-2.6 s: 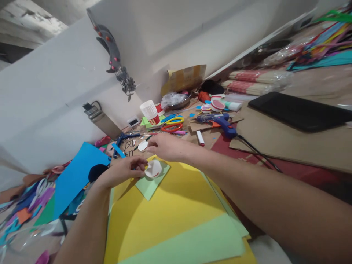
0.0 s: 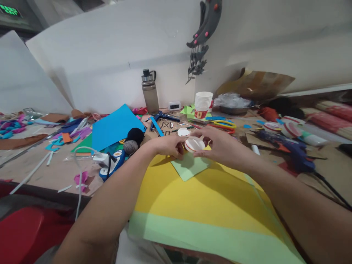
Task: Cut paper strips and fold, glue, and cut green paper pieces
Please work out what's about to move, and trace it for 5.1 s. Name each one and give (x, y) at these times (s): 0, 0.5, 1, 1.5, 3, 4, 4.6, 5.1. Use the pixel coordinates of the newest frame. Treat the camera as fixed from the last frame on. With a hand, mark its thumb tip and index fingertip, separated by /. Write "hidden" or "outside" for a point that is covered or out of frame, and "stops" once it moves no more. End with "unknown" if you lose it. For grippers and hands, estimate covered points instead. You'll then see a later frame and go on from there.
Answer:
white cut paper cup bottom: (195, 145) (196, 152) (195, 156) (198, 142) (198, 152) (195, 155) stops
left hand: (181, 159)/(188, 151) (181, 157)/(188, 152) (181, 158)/(187, 152) (183, 157)/(187, 151) (201, 158)/(201, 146) (199, 164)/(199, 148) stops
right hand: (192, 154)/(189, 138) (199, 160)/(191, 146) (199, 165)/(188, 150) (198, 148)/(195, 138) (205, 138)/(204, 131) (239, 102)/(233, 104) (203, 123)/(203, 123) unknown

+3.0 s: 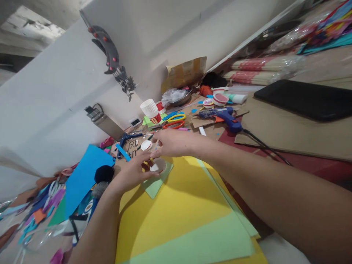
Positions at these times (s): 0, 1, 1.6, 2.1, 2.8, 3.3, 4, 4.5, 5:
red pen with translucent barrel: hidden hidden hidden hidden (145, 137) (162, 138) (161, 143) stops
left hand: (160, 173)/(160, 158) (161, 179)/(161, 160) (161, 179)/(160, 160) (160, 179)/(161, 161) (160, 177)/(159, 160) (158, 177)/(159, 158) (159, 176)/(158, 161) stops
right hand: (149, 157)/(153, 146) (157, 114)/(157, 115) (156, 134)/(158, 133) unknown

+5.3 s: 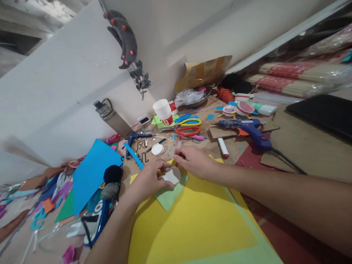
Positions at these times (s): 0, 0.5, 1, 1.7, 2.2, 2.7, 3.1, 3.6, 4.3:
red pen with translucent barrel: (178, 149) (180, 150) (182, 155) (186, 162) (189, 163) (188, 169) (190, 167) (197, 167) (194, 197)
right hand: (175, 156)/(177, 163) (178, 158)/(181, 165) (180, 162)/(184, 169) (182, 167)/(185, 173) (182, 168)/(187, 176) (181, 176)/(185, 182) (183, 174)/(188, 180) (184, 174)/(187, 180) (183, 196)/(180, 201)

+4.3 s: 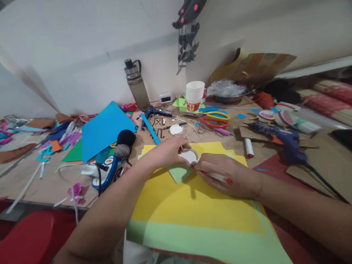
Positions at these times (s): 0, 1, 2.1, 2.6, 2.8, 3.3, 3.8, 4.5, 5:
red pen with translucent barrel: (215, 175) (208, 153) (223, 189) (212, 188) (213, 188) (219, 184) (216, 153) (202, 149) (202, 152)
left hand: (189, 166)/(190, 150) (191, 166)/(190, 151) (187, 165)/(190, 152) (186, 165)/(190, 152) (186, 165)/(189, 152) (187, 165)/(190, 153) (188, 165)/(190, 153) (191, 163)/(191, 153) (195, 169)/(193, 167)
right hand: (201, 171)/(197, 175) (196, 153)/(193, 147) (198, 178)/(195, 182) (203, 182)/(193, 183) (200, 179)/(194, 183) (198, 172)/(203, 180) (199, 149)/(195, 144) (192, 153)/(191, 146) (195, 155)/(191, 146)

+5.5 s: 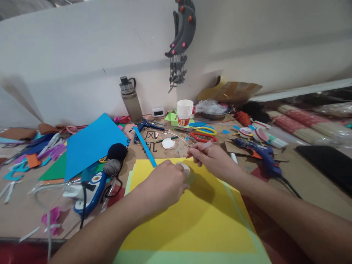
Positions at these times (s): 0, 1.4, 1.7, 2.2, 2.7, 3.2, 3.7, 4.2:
red pen with translucent barrel: (201, 149) (180, 151) (177, 149) (173, 151) (169, 155) (166, 159) (167, 157) (171, 151)
left hand: (189, 186)/(184, 183) (208, 215)/(194, 183) (228, 239)/(201, 186) (227, 236)/(203, 188) (227, 237)/(205, 188) (229, 238)/(204, 188) stops
right hand: (190, 150)/(190, 158) (175, 153)/(180, 161) (171, 155)/(177, 162) (167, 157)/(175, 164) (164, 161)/(172, 166) (163, 167)/(170, 172) (162, 164)/(171, 170) (164, 156)/(174, 161)

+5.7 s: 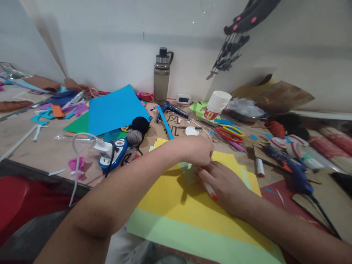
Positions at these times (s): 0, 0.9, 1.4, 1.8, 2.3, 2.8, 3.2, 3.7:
red pen with translucent barrel: (207, 186) (232, 185) (211, 186) (207, 184) (222, 185) (236, 177) (234, 177) (262, 160)
left hand: (202, 159)/(207, 160) (207, 162)/(207, 160) (202, 161)/(207, 161) (201, 159)/(207, 160) (204, 161)/(206, 161) (206, 159)/(207, 160) (206, 160)/(207, 160) (208, 165)/(211, 162)
right hand: (207, 177)/(196, 176) (216, 178)/(212, 179) (206, 176)/(197, 176) (209, 177)/(195, 172) (210, 177)/(203, 177) (218, 172)/(213, 176) (217, 172)/(212, 174) (236, 155)/(234, 163)

